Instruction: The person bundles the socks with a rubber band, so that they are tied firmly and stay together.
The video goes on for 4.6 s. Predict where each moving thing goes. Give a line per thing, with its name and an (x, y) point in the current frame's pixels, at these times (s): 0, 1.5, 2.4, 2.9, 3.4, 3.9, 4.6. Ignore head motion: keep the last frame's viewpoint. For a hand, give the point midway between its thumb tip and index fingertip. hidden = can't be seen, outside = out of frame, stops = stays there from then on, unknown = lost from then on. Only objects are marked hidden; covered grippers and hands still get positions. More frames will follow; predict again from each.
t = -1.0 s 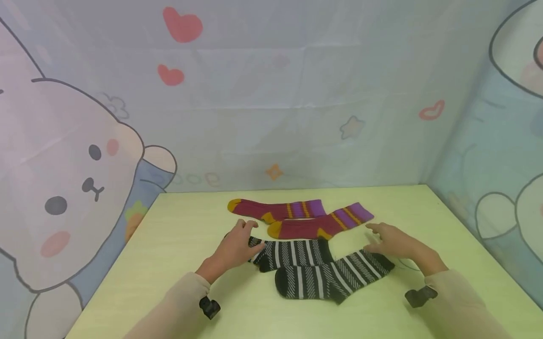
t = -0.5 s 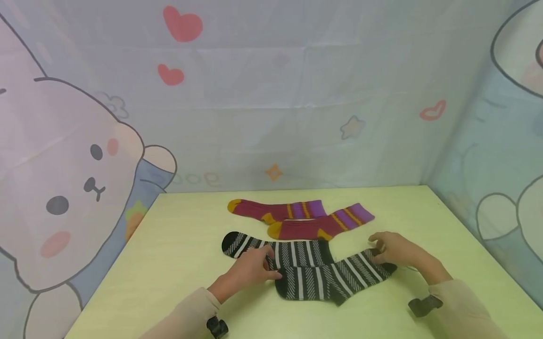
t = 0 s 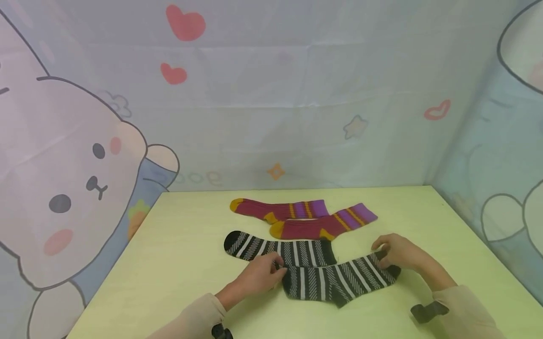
black and white striped sock: (337, 282) (301, 292) stops
left hand: (283, 263) (251, 277) (245, 278) (243, 261) (231, 230) (229, 225) (233, 228)
right hand: (367, 253) (347, 280) (346, 278) (336, 256) (325, 239) (323, 237) (319, 239)

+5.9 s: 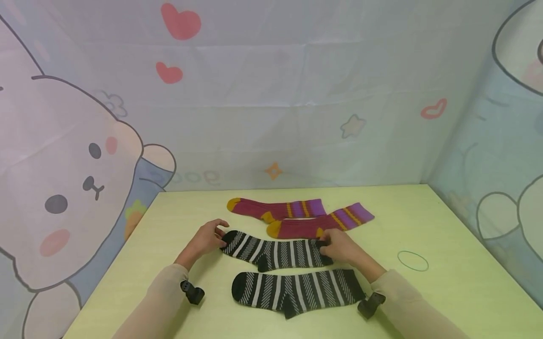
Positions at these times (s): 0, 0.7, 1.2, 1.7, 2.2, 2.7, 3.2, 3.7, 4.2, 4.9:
black and white striped sock: (275, 253) (275, 253) (275, 253) (277, 252) (285, 254) (296, 253) (301, 275) (300, 289) (297, 291) (295, 290)
left hand: (228, 232) (227, 232) (229, 235) (233, 235) (239, 235) (245, 240) (248, 254) (243, 270) (240, 273) (239, 272)
right hand: (316, 243) (314, 232) (312, 233) (315, 235) (325, 236) (339, 233) (349, 253) (349, 266) (346, 272) (344, 274)

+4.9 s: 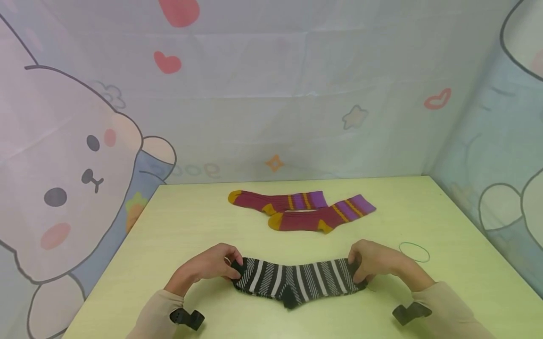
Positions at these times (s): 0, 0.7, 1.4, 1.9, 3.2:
left hand: (241, 265) (242, 266) (244, 260) (248, 255) (271, 221)
right hand: (346, 266) (343, 264) (342, 254) (343, 250) (351, 212)

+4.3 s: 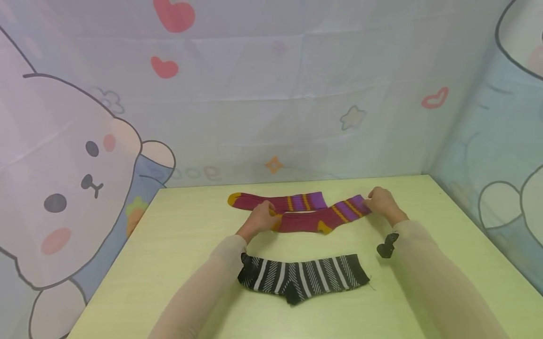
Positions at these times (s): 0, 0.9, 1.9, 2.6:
right hand: (360, 198) (357, 199) (357, 207) (357, 210)

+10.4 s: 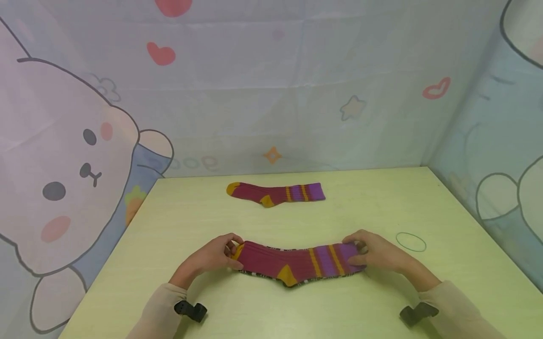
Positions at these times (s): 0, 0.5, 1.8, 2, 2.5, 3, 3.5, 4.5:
left hand: (243, 250) (240, 239) (237, 195) (236, 190) (237, 187) (238, 185) (238, 185) (237, 190)
right hand: (339, 245) (335, 232) (315, 192) (314, 192) (312, 190) (313, 192) (316, 193) (317, 186)

